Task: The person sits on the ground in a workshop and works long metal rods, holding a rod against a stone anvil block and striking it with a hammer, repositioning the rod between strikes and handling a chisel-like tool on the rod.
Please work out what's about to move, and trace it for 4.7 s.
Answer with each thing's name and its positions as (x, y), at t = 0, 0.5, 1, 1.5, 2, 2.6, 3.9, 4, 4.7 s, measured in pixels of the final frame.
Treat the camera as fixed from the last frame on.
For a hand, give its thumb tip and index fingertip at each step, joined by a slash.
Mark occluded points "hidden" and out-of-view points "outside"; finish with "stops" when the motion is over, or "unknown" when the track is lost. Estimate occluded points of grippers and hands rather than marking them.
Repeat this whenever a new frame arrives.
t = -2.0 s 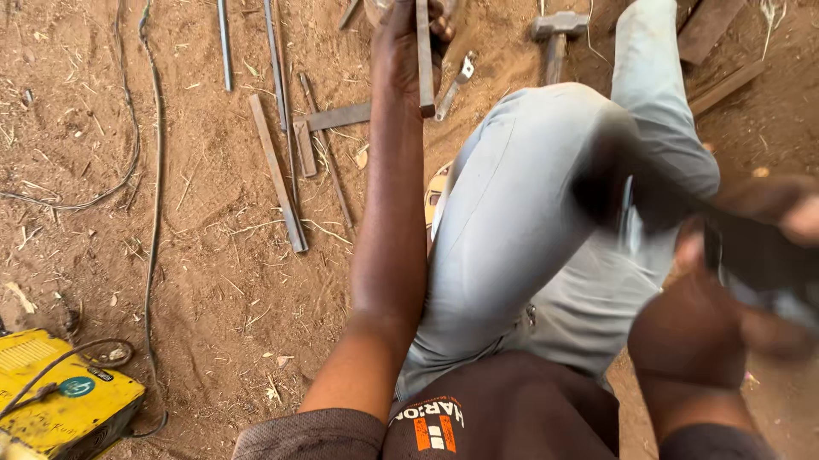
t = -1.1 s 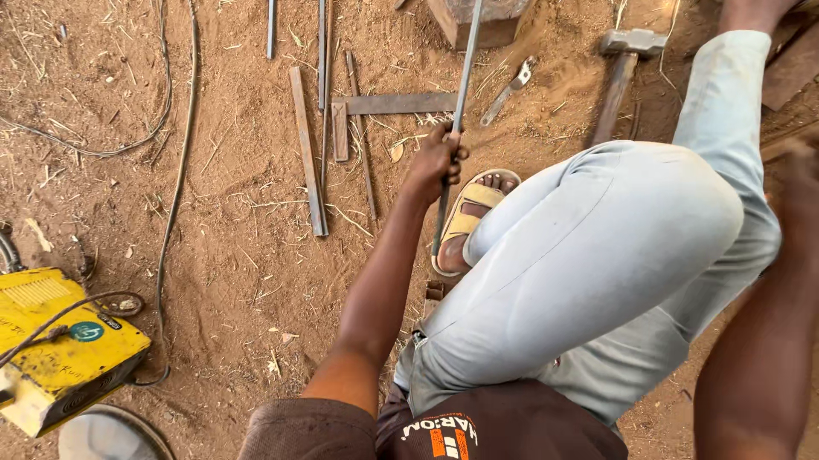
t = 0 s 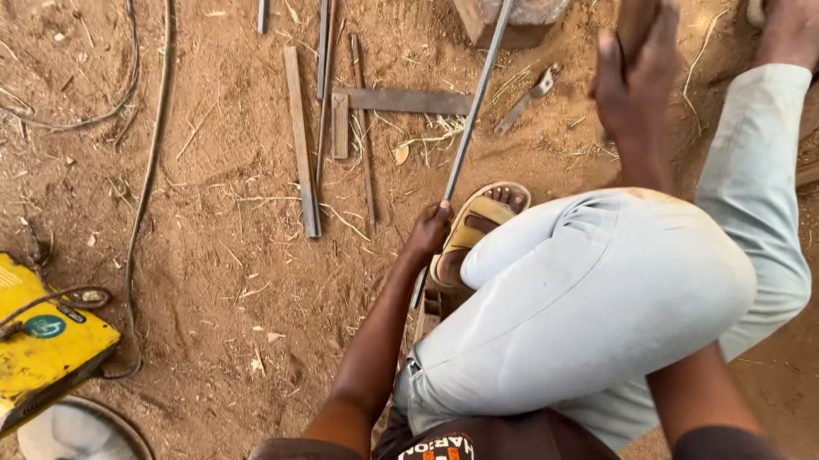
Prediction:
long square metal rod: (471, 118) (483, 119) (552, 80) (605, 27) (497, 76) (485, 107) (586, 43) (587, 40) (560, 66)
hammer with wooden handle: (636, 26) (569, 38) (602, 89) (602, 98) (599, 86) (628, 24) (606, 77) stops
left hand: (446, 204)/(448, 221) (461, 195)/(466, 205) (541, 42)/(573, 35) outside (471, 144)/(487, 156) (461, 185)/(466, 203) outside outside (550, 2)/(575, 28)
right hand: (607, 46)/(626, 40) (555, 37)/(572, 17) (581, 96)/(596, 97) (572, 104)/(593, 91) (570, 97)/(577, 100) outside/(602, 6) (579, 65)/(598, 75) (578, 63)/(599, 72) (578, 72)/(593, 76)

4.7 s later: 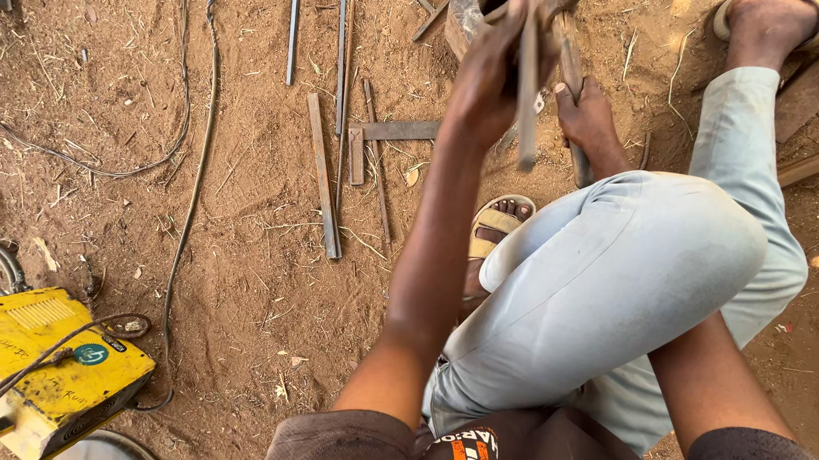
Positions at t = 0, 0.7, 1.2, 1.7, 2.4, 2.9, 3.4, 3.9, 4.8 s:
long square metal rod: (529, 70) (485, 96) (484, 94) (492, 84) (543, 9) (552, 12) (503, 72) (494, 65) (542, 10)
hammer with wooden handle: (572, 74) (592, 34) (577, 48) (556, 57) (571, 69) (572, 69) (568, 70) (581, 20) (564, 71)
left hand: (512, 21)/(536, 39) (476, 133)/(483, 155) (474, 133)/(477, 149) (479, 117)/(493, 129) outside outside (505, 89)/(508, 105) (487, 108)/(485, 106) outside
right hand: (556, 86)/(571, 89) (589, 4)/(580, 14) (572, 9)/(561, 31) (548, 57)/(549, 65) (558, 67)/(568, 86) (558, 68)/(566, 85) (557, 69)/(563, 87) (562, 15)/(567, 7) (549, 66)/(557, 82)

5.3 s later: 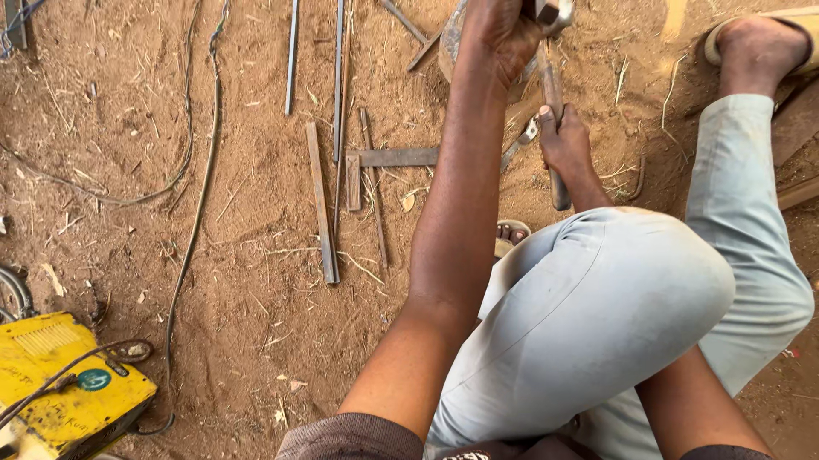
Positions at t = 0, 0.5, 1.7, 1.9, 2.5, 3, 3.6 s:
long square metal rod: (539, 36) (551, 25) (469, 99) (495, 64) (458, 132) (475, 130) (476, 141)
hammer with wooden handle: (553, 100) (553, 99) (587, 171) (580, 172) (607, 141) (567, 90) (660, 80)
right hand: (538, 98)/(547, 113) (538, 97)/(546, 113) (589, 193)/(602, 196) (583, 196)/(593, 199) (605, 165)/(601, 180) (559, 30)/(556, 47) (631, 34)/(614, 46)

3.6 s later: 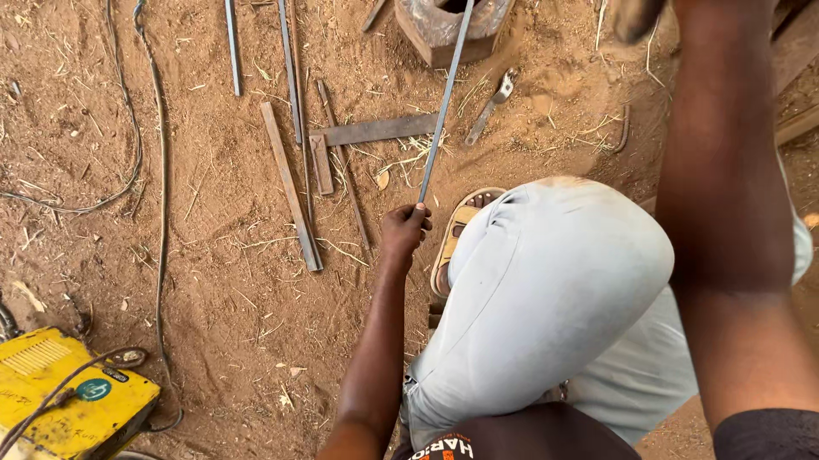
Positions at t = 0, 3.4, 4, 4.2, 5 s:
long square metal rod: (445, 102) (523, 3) (434, 47) (430, 88) (426, 154)
hammer with wooden handle: (637, 18) (576, 99) (562, 102) (560, 62) (538, 60)
left hand: (422, 205)/(428, 214) outside (431, 127)/(433, 144) (419, 194)/(420, 209) (408, 283)/(407, 300)
right hand: outside (566, 113)/(574, 132) (560, 99)/(558, 116) (559, 96)/(552, 111) outside/(525, 4)

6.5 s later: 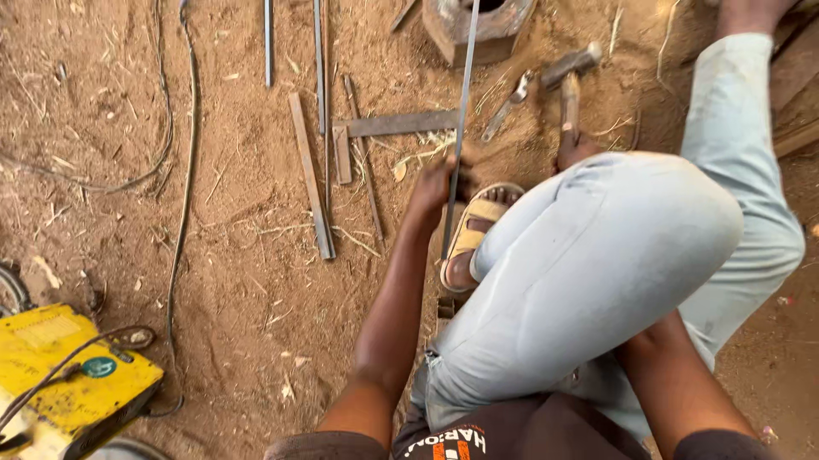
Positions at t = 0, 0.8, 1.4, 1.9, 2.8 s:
long square metal rod: (463, 102) (504, 72) (450, 130) (449, 160) (486, 102)
hammer with wooden handle: (569, 109) (571, 107) (595, 38) (555, 70) (560, 99)
left hand: (453, 155)/(469, 166) (494, 59)/(509, 79) (421, 272)/(421, 270) (409, 313)/(406, 313) (473, 125)/(492, 138)
right hand: (567, 112)/(561, 128) (563, 110)/(564, 136) (585, 53)/(578, 69) (530, 1)/(527, 19) (554, 117)/(552, 141)

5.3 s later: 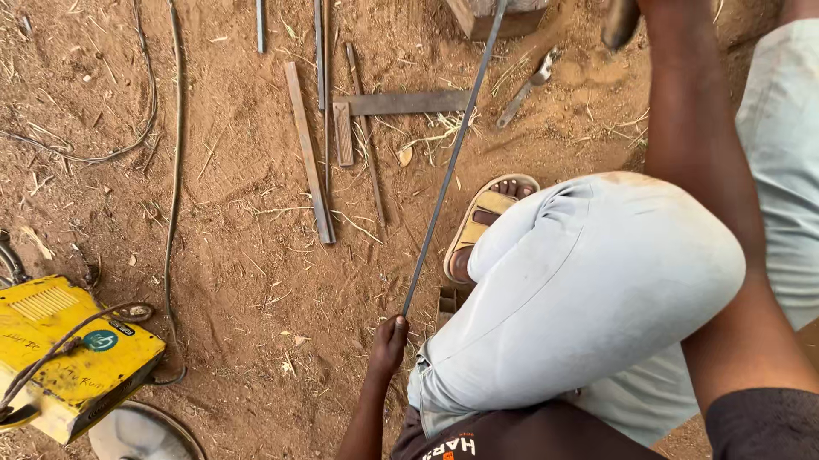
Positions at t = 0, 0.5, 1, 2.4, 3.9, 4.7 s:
long square metal rod: (456, 153) (456, 146) (452, 143) (493, 79) (622, 32) (465, 43)
hammer with wooden handle: hidden (635, 45) (594, 51) (602, 84) (591, 94) (590, 95)
left hand: (401, 316)/(403, 336) (397, 312)/(400, 315) (393, 310)/(400, 317) (456, 178)/(475, 188) outside (425, 157)/(430, 173)

